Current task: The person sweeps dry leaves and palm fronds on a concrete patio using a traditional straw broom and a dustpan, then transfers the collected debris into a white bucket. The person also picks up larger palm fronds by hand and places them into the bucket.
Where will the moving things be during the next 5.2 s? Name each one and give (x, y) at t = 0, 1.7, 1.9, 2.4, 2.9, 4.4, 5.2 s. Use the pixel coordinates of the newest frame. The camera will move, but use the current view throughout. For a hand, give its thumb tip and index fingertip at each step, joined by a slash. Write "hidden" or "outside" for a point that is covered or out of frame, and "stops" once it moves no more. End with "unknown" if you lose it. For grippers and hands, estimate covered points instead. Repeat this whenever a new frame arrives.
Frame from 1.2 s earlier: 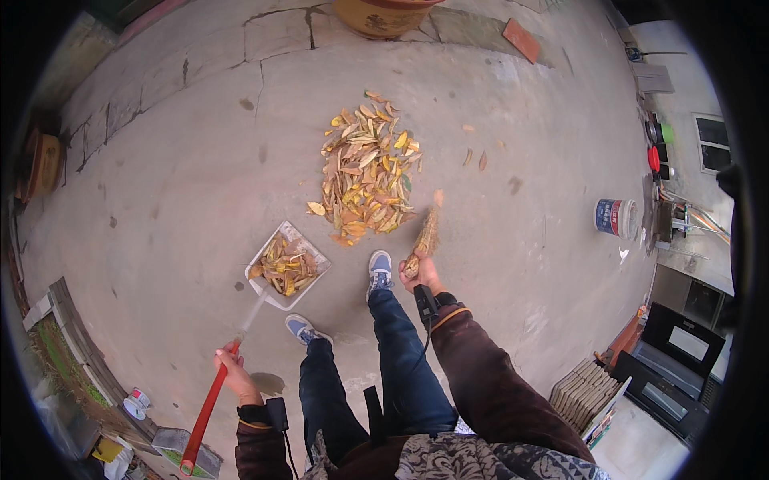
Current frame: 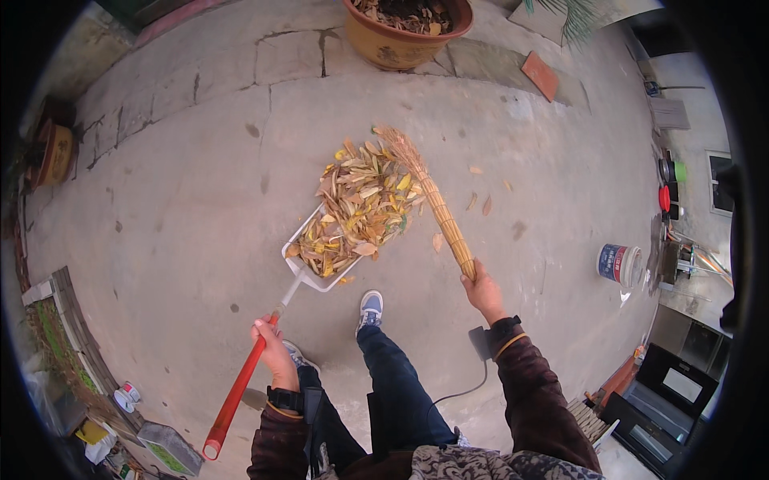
straw hand broom: (430, 192) (381, 236) (458, 221) (461, 228) (538, 237) (505, 259) (445, 174)
white dustpan with long red handle: (315, 257) (313, 257) (316, 255) (321, 254) (323, 250) (305, 249) (320, 229)
pile of dry leaves: (361, 202) (338, 229) (336, 219) stops
left hand: (260, 320)/(272, 318) (267, 304)/(272, 299) (262, 305)/(268, 301) (253, 304)/(258, 300) (236, 304)/(241, 302) (199, 291)/(211, 290) (231, 291)/(241, 298)
right hand: (464, 278)/(476, 257) (420, 321)/(423, 290) (461, 293)/(475, 272) (452, 281)/(463, 268) (522, 261)/(525, 259) (497, 320)/(501, 309) (471, 246)/(474, 222)

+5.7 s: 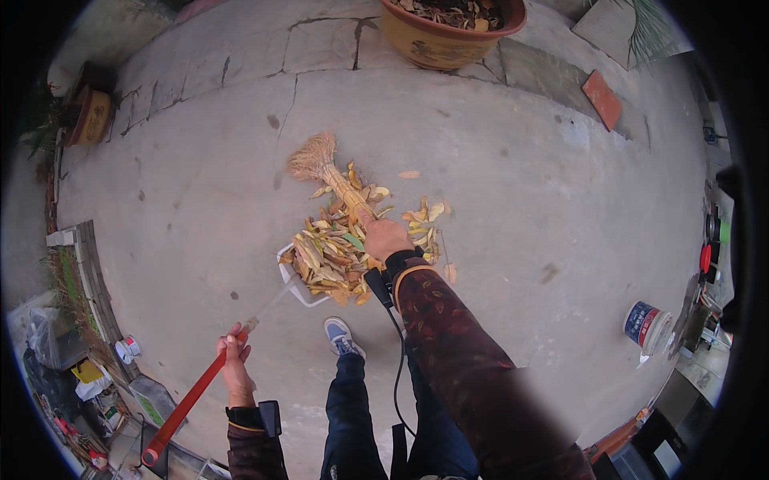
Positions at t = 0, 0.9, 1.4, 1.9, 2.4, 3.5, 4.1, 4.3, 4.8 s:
straw hand broom: (338, 185) (425, 241) (431, 261) (451, 213) (340, 269) (520, 286) (656, 353) (668, 366) (668, 380)
white dustpan with long red handle: (305, 274) (298, 269) (296, 270) (292, 259) (281, 260) (531, 303) (670, 357) (684, 363) (688, 377)
pile of dry leaves: (340, 244) (346, 247) (354, 246) (342, 235) (319, 248) (493, 240) (642, 312) (657, 325) (663, 342)
left hand: (229, 335)/(238, 343) (236, 318)/(246, 316) (243, 314)/(251, 310) (251, 307)/(257, 312) (261, 299)/(266, 306) (454, 325)/(446, 341) (694, 321)/(685, 322) (707, 329)/(700, 330) (702, 358)/(697, 361)
right hand: (381, 238)/(374, 208) (453, 326)/(463, 295) (405, 312)/(419, 299) (433, 277)/(455, 257) (335, 348)/(359, 323) (495, 373)/(509, 333) (627, 401)/(632, 382) (644, 403)/(646, 390) (652, 399)/(651, 394)

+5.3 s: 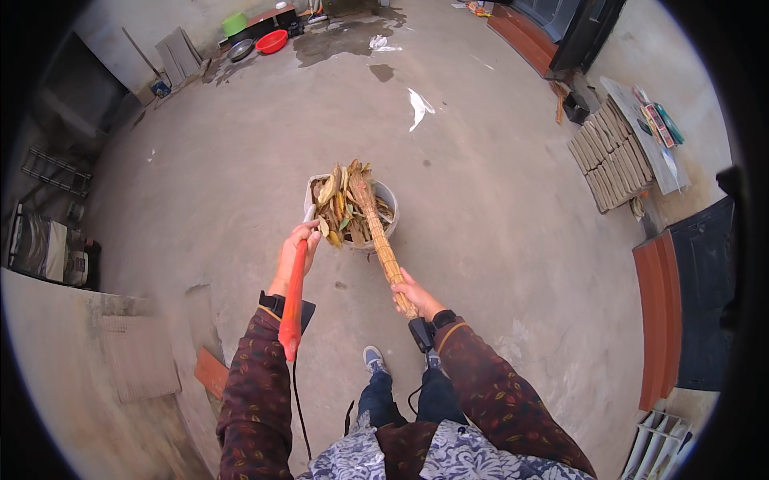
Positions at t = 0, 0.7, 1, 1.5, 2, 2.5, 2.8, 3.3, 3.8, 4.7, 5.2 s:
straw hand broom: (375, 228) (377, 234) (378, 233) (378, 240) (390, 245) (392, 244) (392, 241) (348, 207) (331, 211) (316, 173) (325, 187)
white dustpan with long red handle: (320, 210) (333, 192) (325, 186) (317, 182) (316, 172) (320, 168) (315, 180) (233, 165) (205, 233) (220, 290) (229, 310)
pile of dry leaves: (341, 204) (350, 208) (345, 207) (342, 205) (340, 206) (337, 215) (337, 215) (337, 215) (331, 212) (311, 211) (311, 211)
left hand: (317, 236)/(312, 244) (342, 280)/(349, 280) (333, 282)/(338, 281) (322, 287)/(325, 286) (313, 300)/(316, 296) (309, 309)/(311, 304) (307, 315)/(310, 310) (240, 317)/(249, 311) (224, 350)/(230, 345) (242, 347)/(247, 344) (239, 347)/(242, 344)
right hand: (391, 288)/(394, 270) (393, 282)/(392, 271) (403, 287)/(403, 272) (415, 315)/(419, 281) (444, 323)/(439, 291) (447, 327)/(441, 295) (445, 328)/(442, 295) (438, 282)/(415, 251) (359, 233)/(358, 227) (402, 182)/(372, 174) (405, 236)/(383, 209)

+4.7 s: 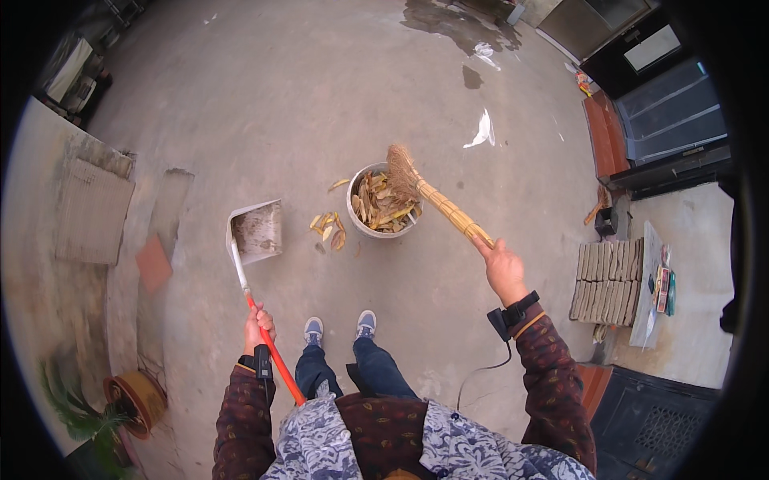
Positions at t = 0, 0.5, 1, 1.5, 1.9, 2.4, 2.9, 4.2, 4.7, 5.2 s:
straw hand broom: (430, 194) (427, 209) (409, 221) (425, 212) (388, 188) (333, 182) (342, 247) (291, 300) (339, 271) (298, 301)
white dustpan with long red handle: (254, 234) (251, 256) (267, 267) (279, 270) (286, 268) (271, 265) (267, 276) (260, 292) (263, 304) (265, 319)
left hand: (252, 305)/(260, 305) (244, 300)/(250, 299) (246, 300)/(248, 300) (238, 304)/(249, 301) (252, 307)/(240, 313) (225, 330)/(223, 330) (223, 340)/(222, 340) (235, 344)/(234, 342) (240, 356)/(239, 355) (251, 379)/(249, 377)
right hand: (497, 259)/(480, 236) (471, 300)/(469, 269) (448, 317)/(450, 288) (465, 326)/(471, 293) (433, 288)/(440, 257) (336, 213)/(347, 201) (363, 297)/(371, 283) (327, 332)/(329, 317) (347, 299)/(350, 295) (327, 332)/(332, 317)

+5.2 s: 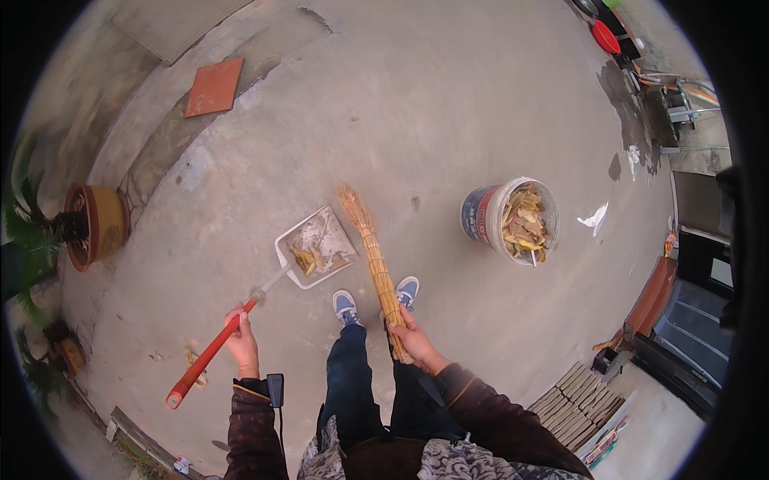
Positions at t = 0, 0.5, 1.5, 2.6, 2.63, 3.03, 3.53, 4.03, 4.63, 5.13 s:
straw hand broom: (374, 258) (431, 126) (329, 242) (199, 151) (187, 142) (161, 194) (150, 253) (127, 296) (133, 322) (147, 318)
white dustpan with long red handle: (312, 250) (285, 241) (271, 251) (220, 317) (212, 312) (200, 308) (199, 343) (200, 357) (197, 355) (199, 363)
left hand: (244, 314)/(243, 310) (234, 329)/(234, 327) (250, 324)/(248, 322) (246, 396)/(249, 393) (242, 395)/(244, 392) (242, 391)/(246, 389) (247, 392)/(249, 388) (245, 397)/(248, 394) (237, 394)/(242, 391) (237, 397)/(241, 394)
right hand: (390, 323)/(398, 303) (424, 156)/(427, 153) (371, 280)/(371, 260) (221, 169)/(222, 161) (209, 161)/(210, 153) (193, 200)/(188, 181) (168, 261)/(170, 258) (138, 295)/(138, 291) (140, 315)/(136, 306) (142, 304)/(138, 299)

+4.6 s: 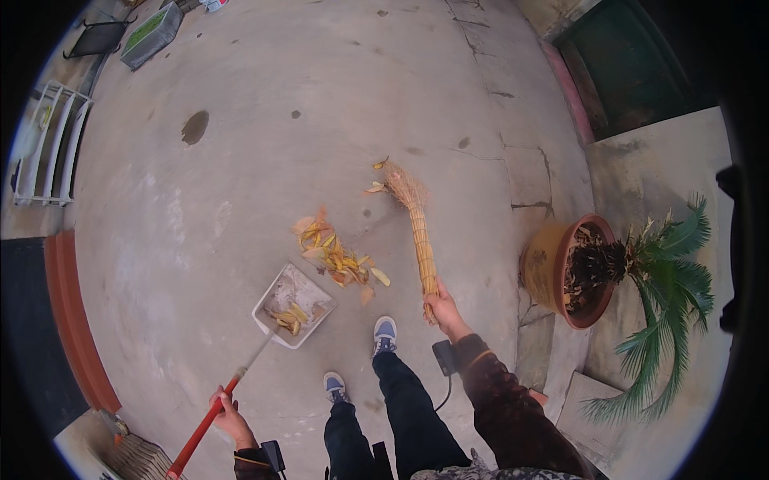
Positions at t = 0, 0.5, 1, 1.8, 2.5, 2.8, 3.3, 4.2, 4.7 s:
straw hand broom: (419, 230) (399, 259) (305, 241) (394, 260) (339, 279) (337, 252) (313, 297) (323, 345) (339, 351)
white dustpan with long red handle: (292, 310) (279, 309) (272, 309) (264, 319) (256, 327) (252, 325) (252, 330) (237, 382) (250, 399)
left hand: (221, 393)/(220, 389) (220, 397)/(220, 395) (220, 402)/(221, 400) (219, 391)/(218, 387) (219, 391)/(218, 387) (218, 393)/(218, 389) (214, 392)/(214, 389) (206, 445)/(206, 442) (223, 445)/(223, 443)
right hand: (425, 298)/(433, 278) (435, 332)/(439, 303) (356, 276)/(345, 256) (394, 329)/(411, 306) (373, 352)/(384, 324) (350, 314)/(362, 289) (360, 369)/(363, 339) (379, 389)/(375, 368) (344, 398)/(357, 380)

